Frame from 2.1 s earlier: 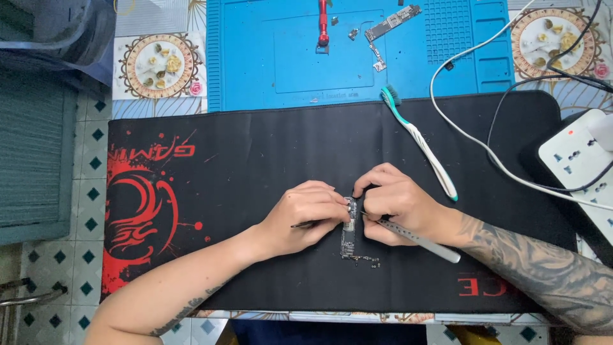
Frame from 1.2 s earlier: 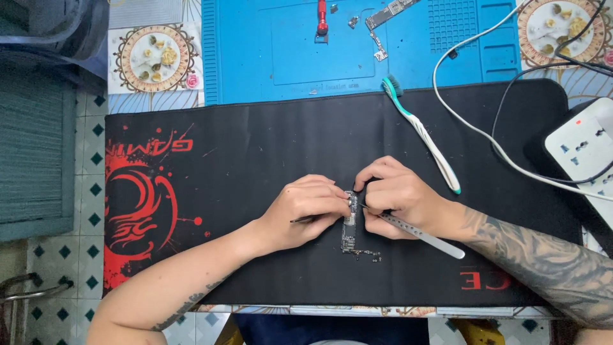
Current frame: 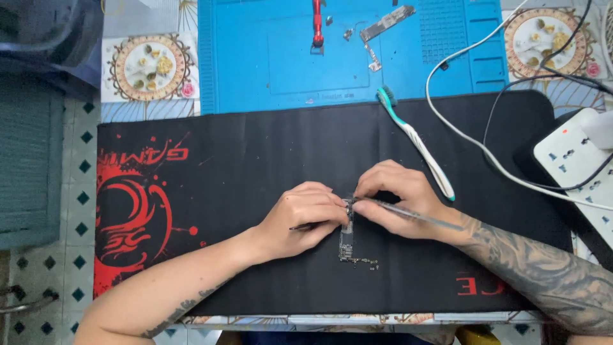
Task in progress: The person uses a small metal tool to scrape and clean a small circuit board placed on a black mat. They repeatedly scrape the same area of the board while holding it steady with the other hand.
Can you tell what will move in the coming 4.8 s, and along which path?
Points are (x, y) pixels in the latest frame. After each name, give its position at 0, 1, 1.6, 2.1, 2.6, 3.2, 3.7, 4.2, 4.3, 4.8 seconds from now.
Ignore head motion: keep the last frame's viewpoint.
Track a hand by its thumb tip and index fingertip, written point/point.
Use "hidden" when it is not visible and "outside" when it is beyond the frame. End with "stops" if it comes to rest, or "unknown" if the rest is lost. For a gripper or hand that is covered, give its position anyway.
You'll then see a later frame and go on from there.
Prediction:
silver perforated metal tweezers: (408, 214) (411, 214) (413, 217) (412, 219) (415, 222) (411, 221) (413, 225) stops
right hand: (359, 199)/(359, 199) (359, 211)/(371, 216) (364, 210)/(377, 220) (364, 210)/(376, 221) (369, 207)/(379, 218) (366, 210)/(376, 221) (365, 211)/(378, 223) stops

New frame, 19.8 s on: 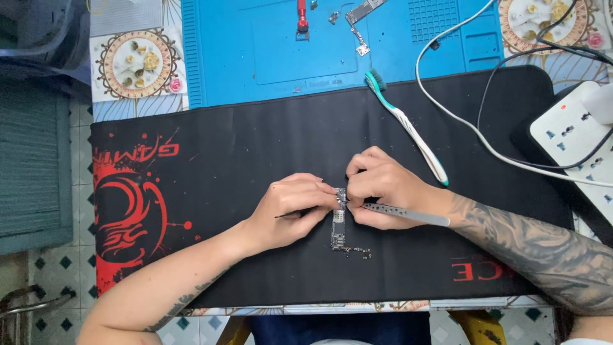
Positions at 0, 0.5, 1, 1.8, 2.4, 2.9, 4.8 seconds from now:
silver perforated metal tweezers: (397, 212) (397, 214) (397, 215) (389, 197) (393, 191) (393, 189) (390, 193)
left hand: (330, 204)/(342, 206) (331, 204)/(341, 206) (330, 205)/(342, 206) (330, 205)/(342, 207) (328, 206)/(340, 207) (328, 206)/(340, 210) outside
right hand: (353, 198)/(365, 212) (353, 196)/(365, 211) (353, 195)/(365, 211) (349, 178)/(348, 181) (349, 169)/(342, 178) (350, 168)/(343, 179) (350, 174)/(341, 180)

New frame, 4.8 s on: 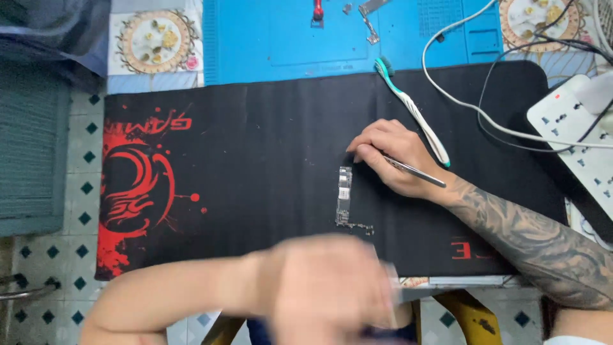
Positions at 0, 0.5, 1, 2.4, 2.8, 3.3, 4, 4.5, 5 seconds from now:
silver perforated metal tweezers: (398, 164) (388, 170) (399, 159) (396, 186) (398, 190) stops
left hand: (394, 303)/(406, 303) (362, 275)/(373, 278) (338, 184)/(345, 187) (333, 179)/(346, 178) (333, 180)/(347, 180) (332, 181)/(348, 182) stops
right hand: (361, 145)/(351, 152) (351, 159)/(351, 154) (371, 136)/(356, 142) (356, 175)/(367, 185) (357, 179)/(370, 190) stops

